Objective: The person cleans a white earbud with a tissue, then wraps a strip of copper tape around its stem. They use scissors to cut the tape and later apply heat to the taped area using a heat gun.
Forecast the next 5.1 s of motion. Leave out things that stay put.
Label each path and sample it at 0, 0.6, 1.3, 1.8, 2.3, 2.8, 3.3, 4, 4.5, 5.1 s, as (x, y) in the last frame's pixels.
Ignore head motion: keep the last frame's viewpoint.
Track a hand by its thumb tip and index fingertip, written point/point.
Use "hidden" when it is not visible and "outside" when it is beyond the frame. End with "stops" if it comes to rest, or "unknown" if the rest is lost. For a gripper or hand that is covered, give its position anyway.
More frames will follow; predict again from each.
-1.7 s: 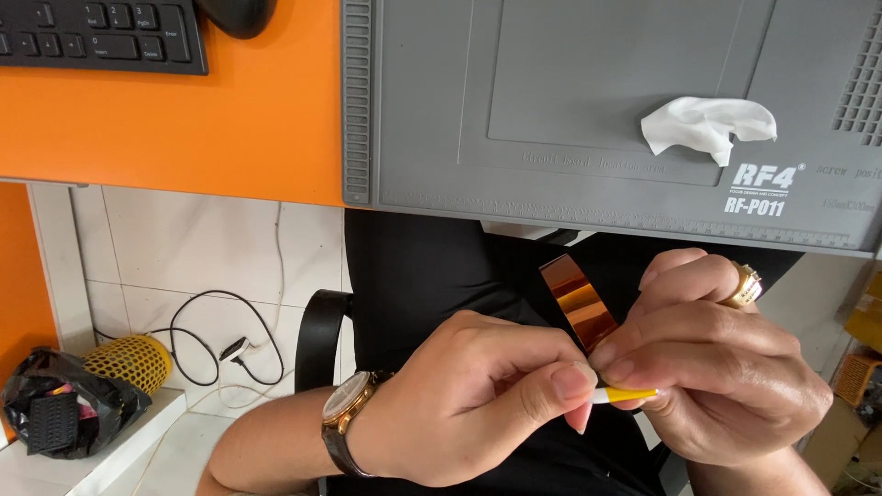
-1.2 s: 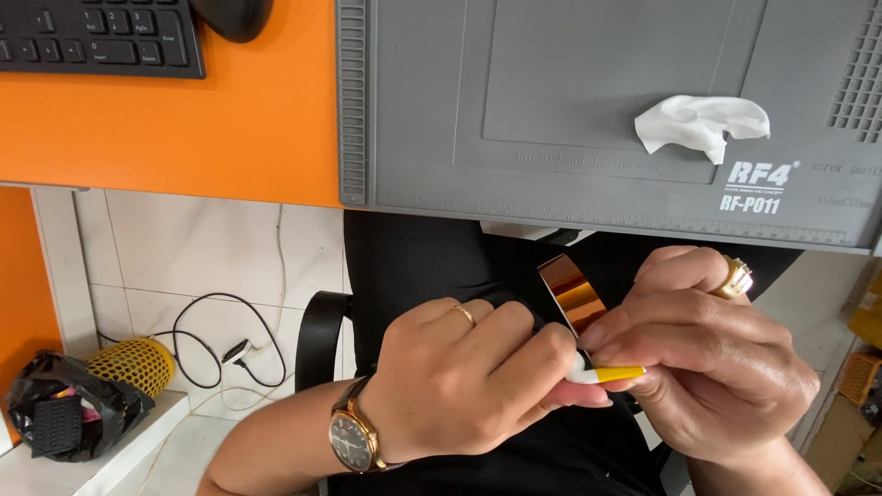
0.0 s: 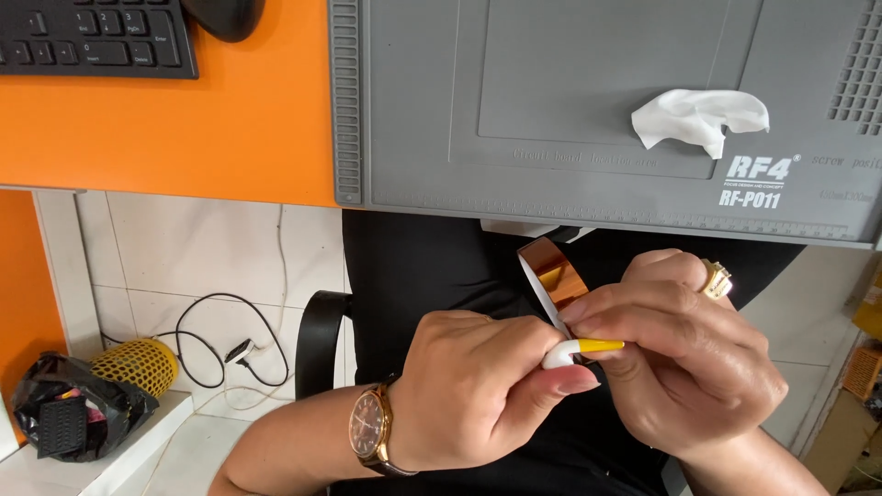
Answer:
white earbud with taped stem: (579, 347) (618, 423) (609, 446) (598, 437) (593, 387) (581, 356) (570, 339) (560, 326) (548, 333) (560, 341)
roll of copper-colored tape: (557, 287) (584, 310) (576, 345) (567, 352) (555, 317) (560, 288) (557, 276) (542, 306) (532, 287) (553, 276)
left hand: (580, 379)/(536, 370) (623, 466)/(567, 411) (609, 469)/(572, 403) (603, 457)/(560, 390) (584, 399)/(539, 366) (576, 383)/(528, 404) (558, 346)/(544, 356) (563, 362)/(520, 312) (533, 337)/(533, 336) (528, 323)/(532, 362)
right hand: (598, 327)/(589, 329) (614, 393)/(625, 393) (613, 421)/(612, 417) (608, 422)/(599, 407) (609, 381)/(596, 366) (596, 320)/(590, 336) (586, 312)/(577, 328) (563, 318)/(562, 319) (551, 332)/(551, 326) (566, 349)/(571, 323)

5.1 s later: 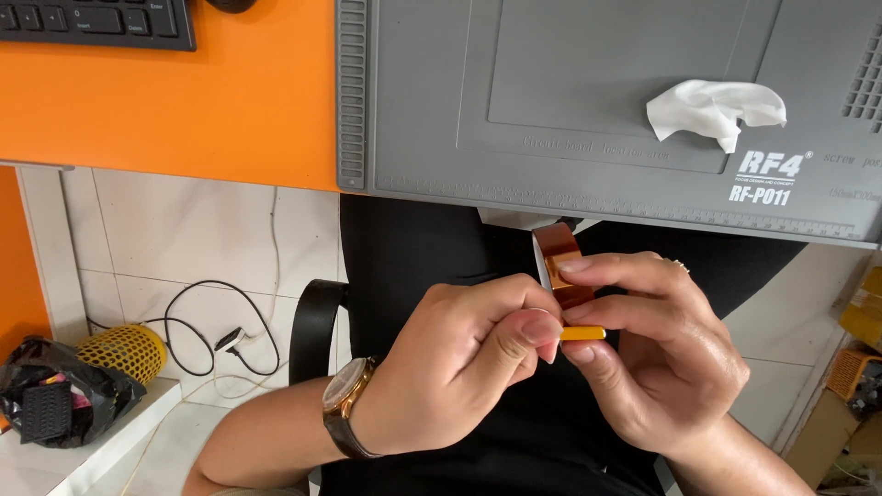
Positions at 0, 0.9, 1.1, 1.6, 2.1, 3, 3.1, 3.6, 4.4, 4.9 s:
white earbud with taped stem: (571, 333) (565, 326) (568, 328) (580, 336) (587, 327) (574, 318) (576, 321) (599, 374) (584, 364) (594, 363)
roll of copper-colored tape: (564, 267) (551, 291) (553, 289) (569, 266) (569, 283) (560, 269) (564, 270) (577, 286) (587, 270) (558, 300)
left hand: (543, 314)/(541, 355) (549, 337)/(551, 322) (557, 338)/(555, 322) (552, 309)/(554, 364) (576, 354)/(542, 282) (571, 339)/(536, 334) (577, 350)/(541, 340) (600, 414)/(567, 384) (583, 389)/(561, 412) (613, 447)/(543, 386)
right hand: (576, 342)/(580, 315) (598, 347)/(587, 312) (586, 338)/(587, 314) (587, 313)/(597, 314) (606, 320)/(602, 307) (594, 309)/(597, 291) (596, 312)/(599, 293) (611, 363)/(617, 340) (564, 349)/(610, 337) (608, 362)/(607, 332)

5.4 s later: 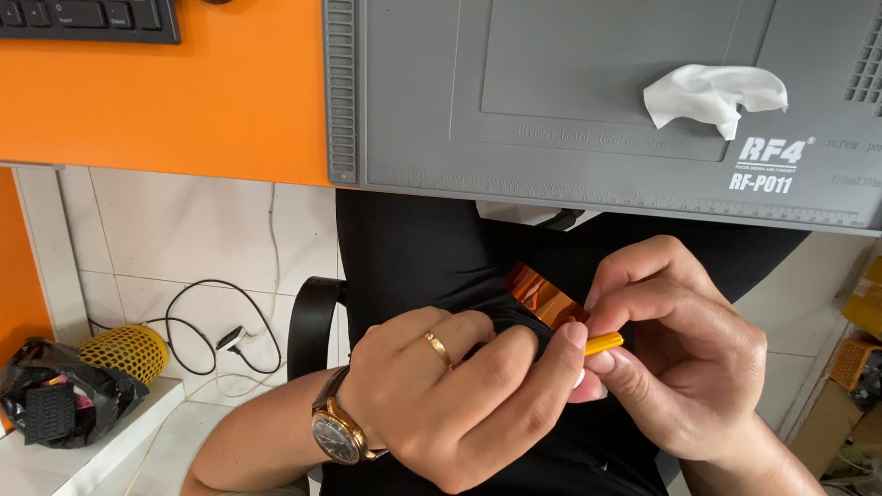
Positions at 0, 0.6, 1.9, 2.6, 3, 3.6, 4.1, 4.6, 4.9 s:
white earbud with taped stem: (591, 349) (594, 349) (581, 365) (572, 337) (583, 340) (603, 347) (583, 317) stops
roll of copper-colored tape: (550, 300) (562, 312) (556, 301) (570, 288) (576, 281) (571, 296) (580, 283) stops
left hand: (599, 387)/(574, 335) (590, 377)/(573, 335) (554, 350)/(530, 375) (576, 371)/(559, 319) (569, 342)/(575, 316) (584, 326)/(598, 325) (575, 325)/(566, 301) (598, 324)/(548, 299) (600, 331)/(537, 312)
right hand: (592, 354)/(591, 328) (599, 356)/(599, 337) (593, 371)/(584, 340) (593, 342)/(586, 310) (604, 337)/(590, 302) (601, 355)/(608, 331) (594, 311)/(596, 293) (603, 320)/(601, 304) (601, 317)/(600, 300)

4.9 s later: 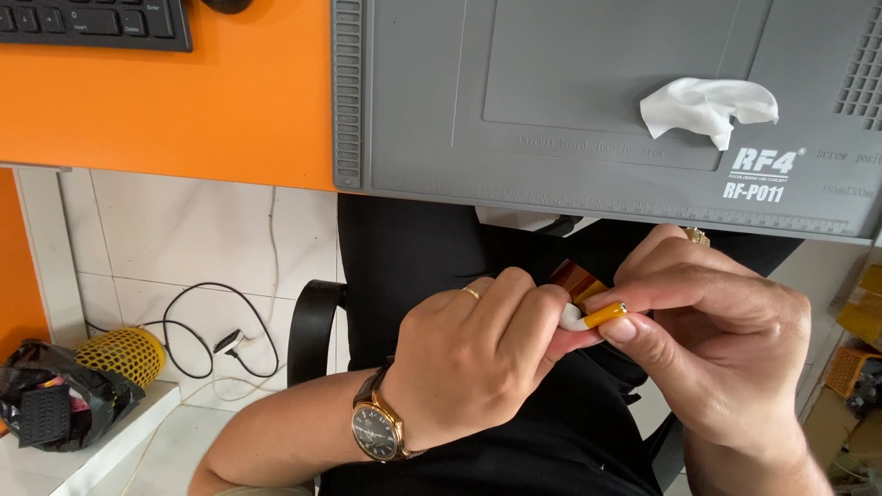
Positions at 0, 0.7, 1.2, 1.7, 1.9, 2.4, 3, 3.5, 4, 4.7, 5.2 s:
white earbud with taped stem: (588, 320) (593, 328) (598, 327) (585, 305) (586, 307) (593, 309) (588, 302) (578, 307) (585, 320) (591, 328) (592, 315)
roll of copper-colored tape: (580, 285) (585, 297) (587, 298) (593, 304) (597, 306) (600, 315) (599, 317) (593, 315) (588, 307) (585, 312) (589, 320)
left hand: (602, 334)/(540, 315) (580, 334)/(572, 397) (577, 327)/(592, 382) (587, 321)/(547, 325) (584, 337)/(554, 346) (593, 349)/(553, 354) (584, 315)/(557, 298) (563, 319)/(551, 309) (562, 306)/(552, 357) (567, 296)/(535, 380) (576, 321)/(545, 292)
right hand: (603, 320)/(602, 304) (602, 330)/(600, 314) (611, 325)/(605, 309) (597, 306)/(600, 291) (598, 307)/(604, 294) (606, 309)/(607, 295) (601, 300)/(604, 292) (597, 303)/(596, 298) (600, 324)/(593, 305) (606, 330)/(605, 306) (614, 312)/(608, 294)

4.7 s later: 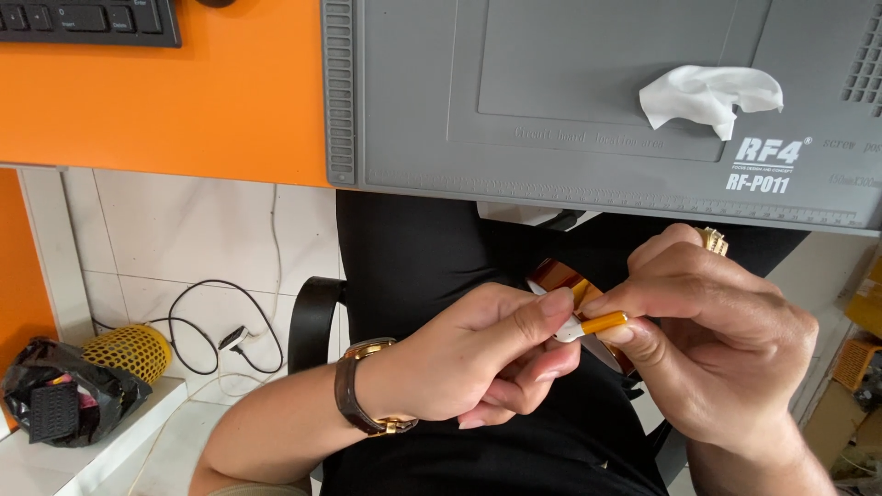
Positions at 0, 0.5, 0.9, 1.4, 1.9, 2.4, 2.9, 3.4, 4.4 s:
white earbud with taped stem: (587, 328) (588, 315) (582, 307) (580, 302) (572, 302) (568, 299) (579, 310) (575, 312) (563, 334)
roll of copper-colored tape: (582, 311) (586, 319) (572, 300) (572, 290) (572, 306) (553, 295) (553, 292) (567, 324) (544, 306)
left hand: (561, 296)/(530, 381) (571, 322)/(540, 292) (583, 331)/(535, 318) (552, 305)/(534, 373) (576, 328)/(540, 307) (548, 299)/(548, 297) (553, 305)/(550, 355) (578, 347)/(542, 312) (548, 296)/(496, 366)
right hand: (603, 330)/(602, 305) (611, 311)/(605, 292) (603, 307)/(594, 294) (603, 291)/(604, 287) (589, 294)/(593, 287) (560, 312)/(576, 285) (568, 309)/(580, 300) (583, 316)/(583, 304) (593, 301)/(571, 310)

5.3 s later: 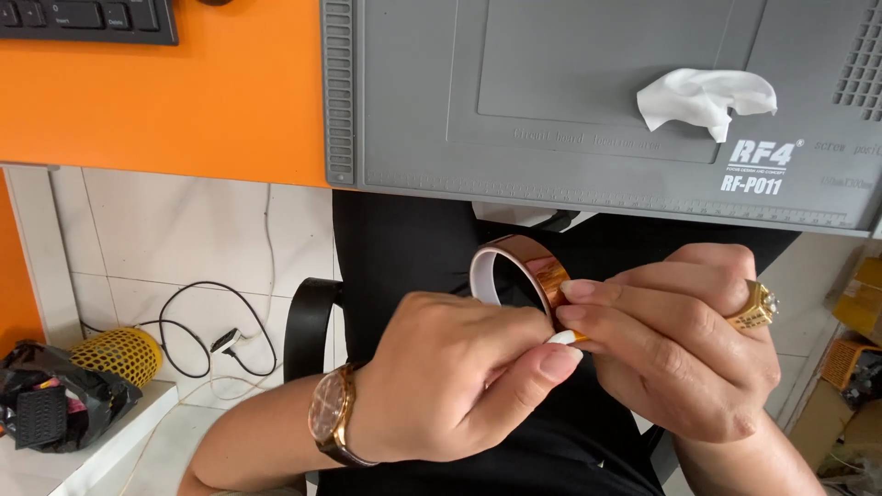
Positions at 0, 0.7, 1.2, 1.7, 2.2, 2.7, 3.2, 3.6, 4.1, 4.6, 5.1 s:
white earbud with taped stem: (568, 336) (549, 246) (533, 170) (555, 179) (555, 180) (555, 181) (540, 213) (523, 173) (526, 192) (527, 203) (523, 202)
roll of copper-colored tape: (521, 282) (613, 218) (562, 172) (603, 162) (635, 106) (602, 185) (569, 224) (531, 193) (529, 212) (528, 218) (526, 220)
black-handled scissors: hidden outside outside outside (819, 158) (654, 167) (633, 168) (770, 221) (682, 259) (646, 243) (650, 245)
left hand: (561, 354)/(499, 377) (569, 237)/(586, 236) (535, 162)/(552, 131) (571, 197)/(579, 144) (582, 199)/(625, 175) (559, 191)/(577, 171) (559, 218)/(560, 204) (518, 163)/(546, 156) (532, 193)/(566, 181) (538, 209)/(562, 198) (529, 198)/(557, 194)
right hand: (588, 319)/(572, 309) outside unknown

